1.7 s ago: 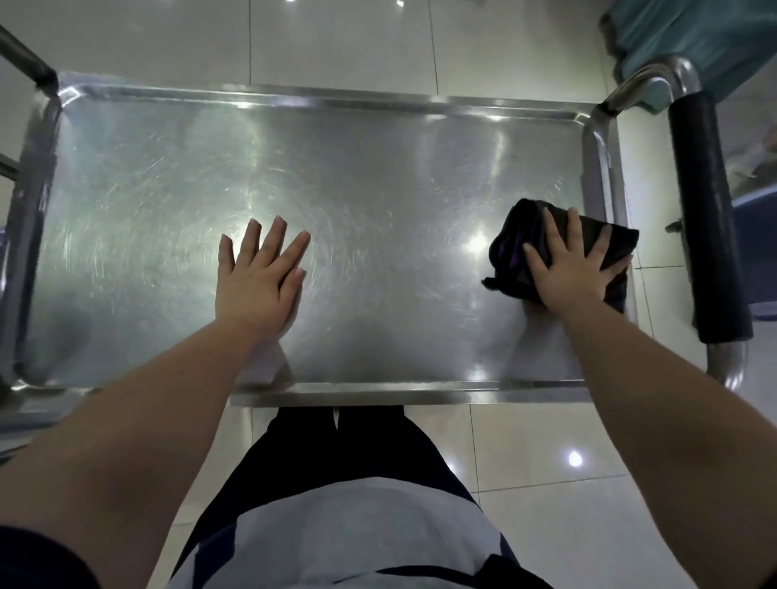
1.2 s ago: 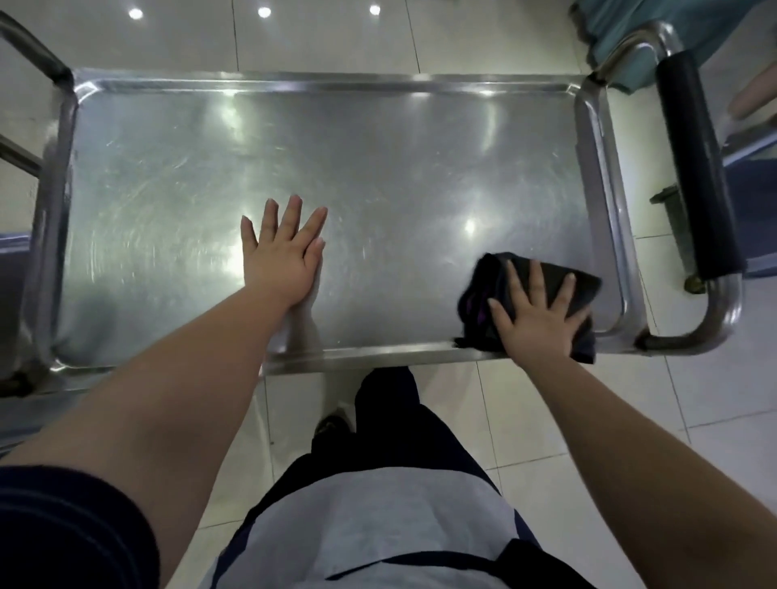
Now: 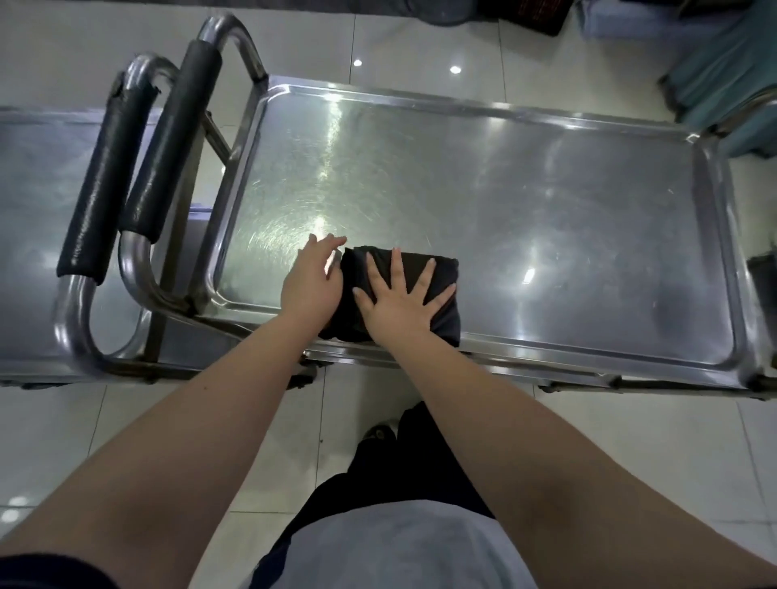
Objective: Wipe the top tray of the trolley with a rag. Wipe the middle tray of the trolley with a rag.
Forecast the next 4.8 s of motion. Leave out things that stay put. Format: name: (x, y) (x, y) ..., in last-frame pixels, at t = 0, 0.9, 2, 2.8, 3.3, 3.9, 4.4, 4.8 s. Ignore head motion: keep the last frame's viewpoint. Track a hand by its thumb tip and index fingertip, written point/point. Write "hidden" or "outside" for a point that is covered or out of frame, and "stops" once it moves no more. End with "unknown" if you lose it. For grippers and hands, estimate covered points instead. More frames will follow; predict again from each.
black folded rag: (393, 296) (404, 310) (532, 445) (499, 336) (506, 271) (511, 340) (514, 260) (541, 258)
left hand: (334, 261)/(344, 242) (379, 276)/(380, 266) (499, 432)/(499, 420) (477, 287)/(474, 272) (463, 276)/(462, 257) stops
right hand: (356, 287)/(370, 255) (433, 287)/(436, 277) (569, 440)/(559, 422) (515, 318)/(522, 300) (482, 270)/(492, 246) (494, 337)/(495, 310) (495, 263)/(503, 240) (517, 258)/(531, 237)

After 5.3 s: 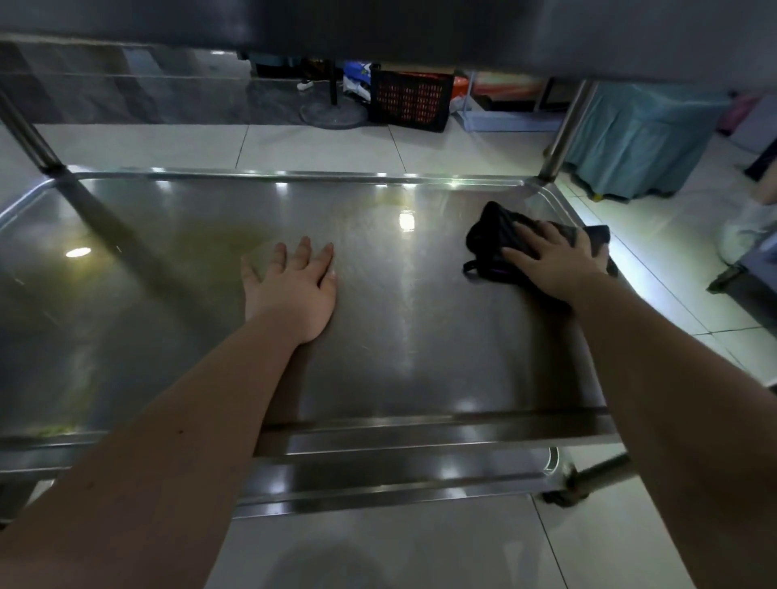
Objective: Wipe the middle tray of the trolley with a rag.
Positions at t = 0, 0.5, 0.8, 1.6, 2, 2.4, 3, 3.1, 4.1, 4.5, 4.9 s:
black folded rag: (538, 251) (516, 294) (442, 321) (486, 379) (470, 382) (370, 378) (279, 307) (280, 313) (286, 256) (174, 390) (258, 289)
left hand: (330, 268)/(327, 238) (323, 274)/(325, 243) (320, 274)/(323, 245) (320, 279)/(322, 249) (322, 281)/(326, 253) (340, 299)/(348, 261) (336, 295)/(304, 255) (335, 305)/(306, 259) (333, 255)/(319, 219) (236, 397)/(225, 322) (328, 282)/(308, 239)
right hand: (500, 251)/(515, 226) (483, 297)/(489, 256) (390, 337)/(404, 288) (476, 392)/(478, 327) (401, 402)/(415, 332) (383, 336)/(397, 288) (402, 355)/(412, 308) (401, 352)/(413, 304) (361, 280)/(371, 247) stops

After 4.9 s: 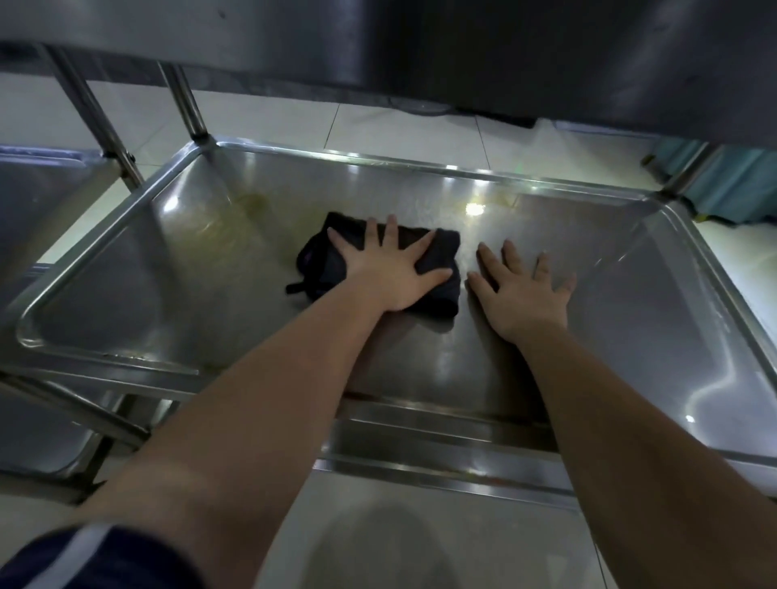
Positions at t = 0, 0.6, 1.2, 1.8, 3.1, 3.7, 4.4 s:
black folded rag: (381, 265) (308, 250) (293, 244) (279, 218) (191, 316) (410, 326) (395, 351)
left hand: (449, 268)/(431, 226) (369, 252)/(353, 215) (354, 242)/(338, 207) (332, 219)/(320, 189) (262, 317)/(245, 263) (486, 348)/(455, 289) (475, 384)/(452, 312)
right hand: (473, 273)/(486, 241) (472, 275)/(481, 244) (412, 259)/(420, 230) (410, 259)/(419, 227) (421, 257)/(426, 231) (483, 287)/(480, 253) (485, 286)/(481, 255)

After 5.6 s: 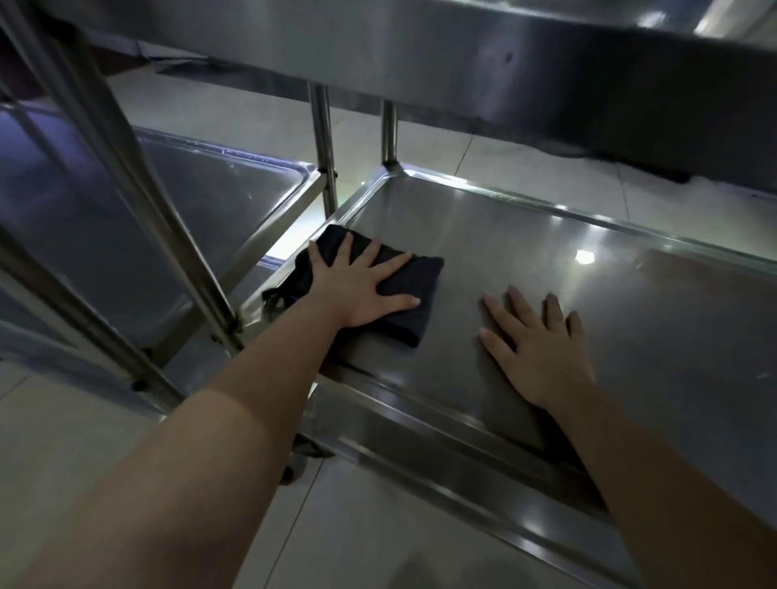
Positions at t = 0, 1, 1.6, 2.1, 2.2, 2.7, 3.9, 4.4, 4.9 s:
black folded rag: (362, 284) (406, 264) (376, 342) (325, 319) (329, 318) (355, 318) (414, 269) (437, 355) (513, 380)
left hand: (416, 296)/(407, 250) (461, 276)/(452, 235) (427, 374)/(432, 310) (384, 342)/(382, 284) (388, 337)/(381, 280) (417, 333)/(401, 277) (453, 284)/(436, 242) (502, 384)/(490, 319) (621, 422)/(584, 343)
right hand: (486, 328)/(489, 290) (485, 325)/(492, 284) (485, 322)/(494, 284) (514, 351)/(518, 308) (518, 353)/(524, 310) (523, 352)/(527, 308) (521, 354)/(527, 308) (528, 347)/(531, 308) (670, 374)/(662, 339)

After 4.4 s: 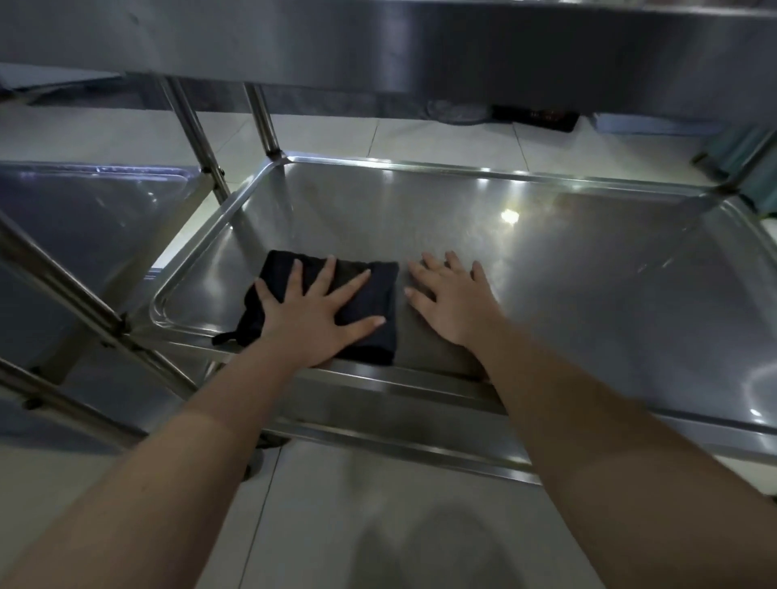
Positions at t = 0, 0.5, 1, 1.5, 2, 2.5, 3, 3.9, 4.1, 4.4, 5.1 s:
black folded rag: (322, 307) (394, 314) (373, 267) (502, 318) (649, 308) (528, 270) (677, 330) (374, 274) (363, 261) (463, 331) (493, 335)
left hand: (379, 318)/(366, 267) (478, 324)/(450, 271) (435, 268)/(401, 233) (475, 264)/(465, 231) (442, 278)/(439, 250) (442, 281)/(436, 251) (443, 284)/(441, 256) (425, 260)/(400, 235) (421, 252)/(396, 227) (532, 335)/(504, 288) (460, 277)/(454, 266)
right hand: (407, 285)/(408, 253) (525, 281)/(519, 255) (531, 276)/(525, 258) (519, 245)/(521, 227) (599, 288)/(605, 255) (488, 260)/(491, 232) (611, 294)/(630, 260) (533, 303)/(533, 273) (529, 302)/(529, 272) (556, 274)/(545, 263) (542, 283)/(541, 276)

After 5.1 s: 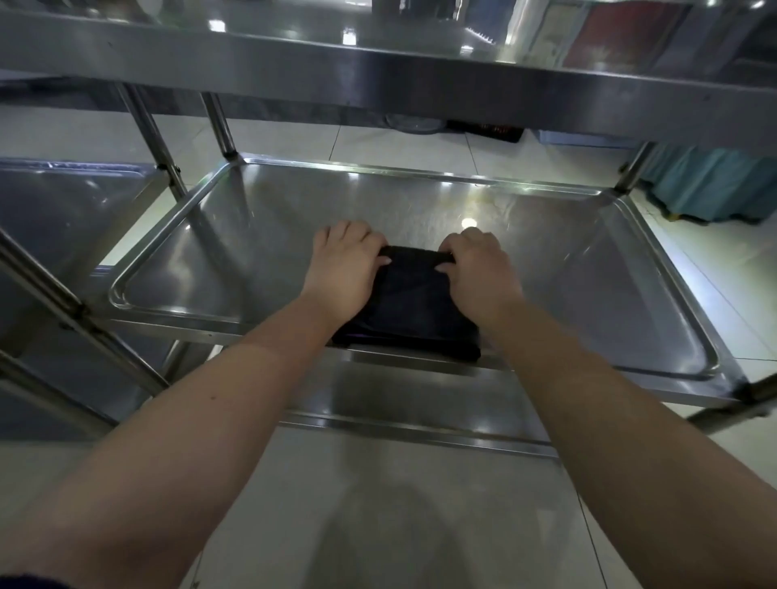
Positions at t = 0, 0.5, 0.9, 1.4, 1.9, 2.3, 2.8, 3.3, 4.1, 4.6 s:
black folded rag: (410, 301) (526, 438) (504, 480) (512, 428) (506, 412) (495, 348) (502, 380) (541, 351) (517, 358) (544, 397)
left hand: (381, 253)/(378, 245) (487, 374)/(481, 361) (479, 457)/(473, 444) (497, 390)/(495, 384) (446, 378)/(444, 355) (442, 376)/(439, 351) (441, 376)/(438, 352) (442, 376)/(438, 352) (437, 375)/(433, 349) (434, 374)/(430, 350)
right hand: (447, 256)/(447, 252) (589, 371)/(569, 365) (536, 471)/(534, 465) (542, 409)/(540, 396) (477, 410)/(481, 379) (467, 348)/(476, 326) (473, 376)/(479, 349) (516, 349)/(525, 329) (485, 355)/(499, 335) (499, 390)/(514, 367)

